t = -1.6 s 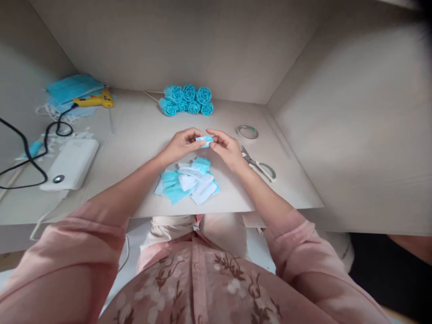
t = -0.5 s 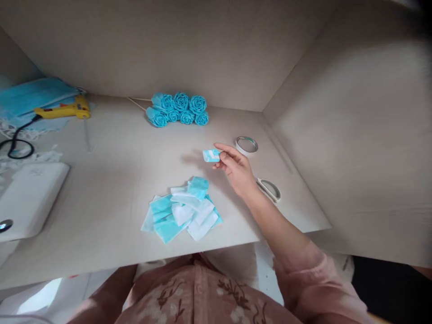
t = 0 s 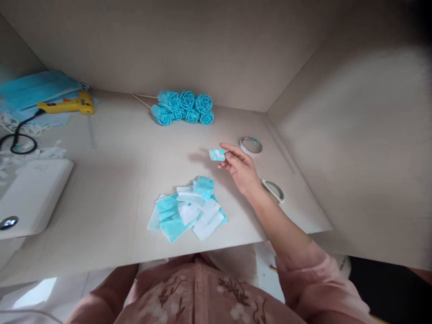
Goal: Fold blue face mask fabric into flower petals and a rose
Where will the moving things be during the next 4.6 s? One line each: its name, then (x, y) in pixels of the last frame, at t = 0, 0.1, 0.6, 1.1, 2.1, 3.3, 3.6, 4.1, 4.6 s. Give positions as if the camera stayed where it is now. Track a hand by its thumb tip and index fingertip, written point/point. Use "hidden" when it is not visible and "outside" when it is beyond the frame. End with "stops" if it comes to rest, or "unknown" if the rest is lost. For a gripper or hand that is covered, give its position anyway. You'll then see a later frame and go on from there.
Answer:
small folded blue mask fabric petal: (217, 155) (218, 155) (216, 151) (201, 151) (204, 155) (206, 161) (205, 163) stops
right hand: (226, 153)/(221, 145) (225, 154)/(221, 145) (222, 156)/(218, 142) (208, 155)/(202, 139) (206, 159)/(202, 143) (210, 156)/(204, 144) (206, 160)/(201, 145) (206, 161)/(202, 146) (205, 162)/(200, 148)

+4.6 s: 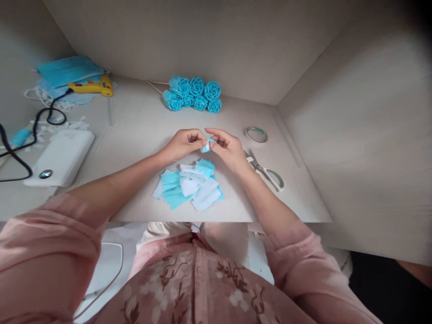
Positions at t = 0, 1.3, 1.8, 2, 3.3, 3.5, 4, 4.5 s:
right hand: (207, 142)/(204, 131) (209, 139)/(210, 120) (205, 140)/(208, 123) (208, 140)/(206, 125) (207, 141)/(206, 127) (206, 142)/(204, 127) stops

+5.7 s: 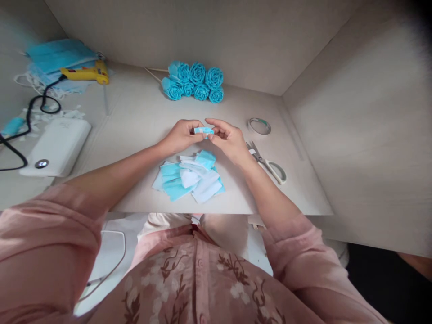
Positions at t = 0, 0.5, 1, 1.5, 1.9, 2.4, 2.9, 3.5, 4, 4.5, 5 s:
small folded blue mask fabric petal: (205, 131) (204, 129) (206, 128) (204, 130) (204, 129) (203, 132) (207, 129) (210, 129) (210, 133) (210, 128) (171, 111)
left hand: (209, 136)/(204, 136) (209, 133)/(203, 134) (208, 131)/(204, 135) (208, 135)/(203, 135) (209, 132)/(202, 135) (208, 135)/(203, 138) (211, 126)/(203, 129) (208, 133)/(202, 133) (208, 133)/(203, 134) (209, 133)/(203, 132) (168, 114)/(168, 115)
right hand: (205, 135)/(204, 122) (208, 132)/(206, 120) (207, 132)/(206, 118) (208, 132)/(205, 119) (208, 130)/(206, 118) (205, 134)/(204, 122) (211, 128)/(209, 117) (205, 132)/(206, 116) (214, 125)/(208, 115) (212, 126)/(210, 116) (218, 120)/(211, 117)

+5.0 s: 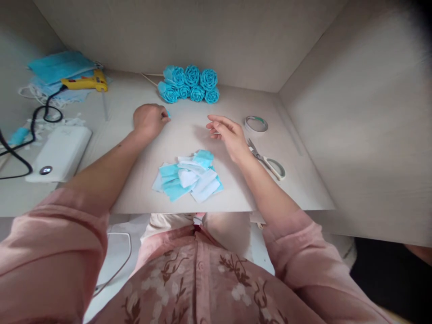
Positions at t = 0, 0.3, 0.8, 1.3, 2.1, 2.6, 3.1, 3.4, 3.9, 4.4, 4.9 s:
blue and white mask fabric square: (204, 158) (204, 158) (204, 158) (203, 133) (199, 130) (201, 128) (208, 135) (205, 132) (205, 124) (204, 124) (199, 129)
left hand: (166, 117)/(165, 118) (167, 112)/(165, 108) (185, 117)/(188, 115) (197, 117)/(210, 121) (202, 127)/(197, 131) (201, 127)/(198, 127) (208, 132)/(208, 123) (203, 133)/(205, 114) (204, 130)/(204, 113) (191, 103)/(207, 114) (203, 122)/(198, 103)
right hand: (213, 120)/(207, 117) (213, 120)/(207, 118) (203, 142)/(208, 150) (208, 128)/(211, 127) (205, 127)/(205, 116) (207, 126)/(207, 114) (209, 124)/(212, 108) (220, 118)/(216, 103) (209, 126)/(208, 125) (216, 124)/(210, 124) (208, 134)/(200, 137)

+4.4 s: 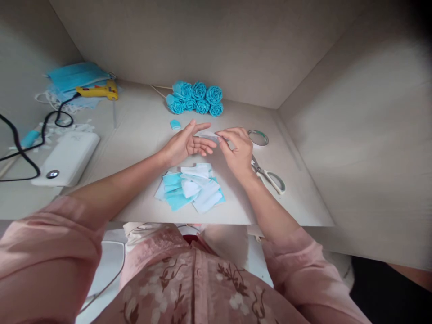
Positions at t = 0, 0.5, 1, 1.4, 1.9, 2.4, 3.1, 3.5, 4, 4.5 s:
blue and white mask fabric square: (209, 137) (204, 141) (209, 140) (210, 144) (202, 129) (208, 133) (210, 131) (208, 131) (206, 132) (206, 135)
left hand: (198, 118)/(211, 127) (208, 135)/(204, 116) (203, 135)/(204, 127) (212, 144)/(208, 146) (205, 132)/(201, 135) (208, 129)/(206, 138) (207, 134)/(205, 121) (209, 136)/(203, 145) (208, 138)/(201, 146) (211, 142)/(204, 151)
right hand: (220, 138)/(214, 137) (212, 146)/(204, 148) (215, 139)/(212, 138) (211, 141)/(211, 130) (213, 142)/(213, 130) (214, 141)/(213, 142) (208, 142)/(217, 118) (210, 142)/(215, 120) (209, 145)/(206, 143) (212, 139)/(213, 141)

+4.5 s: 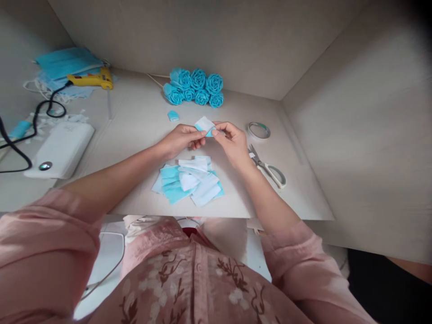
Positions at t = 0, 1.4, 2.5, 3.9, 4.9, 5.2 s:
blue and white mask fabric square: (205, 127) (210, 139) (206, 138) (206, 126) (208, 129) (206, 130)
left hand: (210, 133)/(203, 143) (210, 137)/(204, 143) (206, 130)/(202, 133) (206, 126)/(198, 134) (212, 134)/(201, 142) (210, 136)/(201, 141)
right hand: (211, 130)/(213, 133) (211, 131)/(210, 129) (214, 126)/(209, 124) (208, 136)/(206, 129) (207, 133)/(209, 117) (206, 134)/(206, 121)

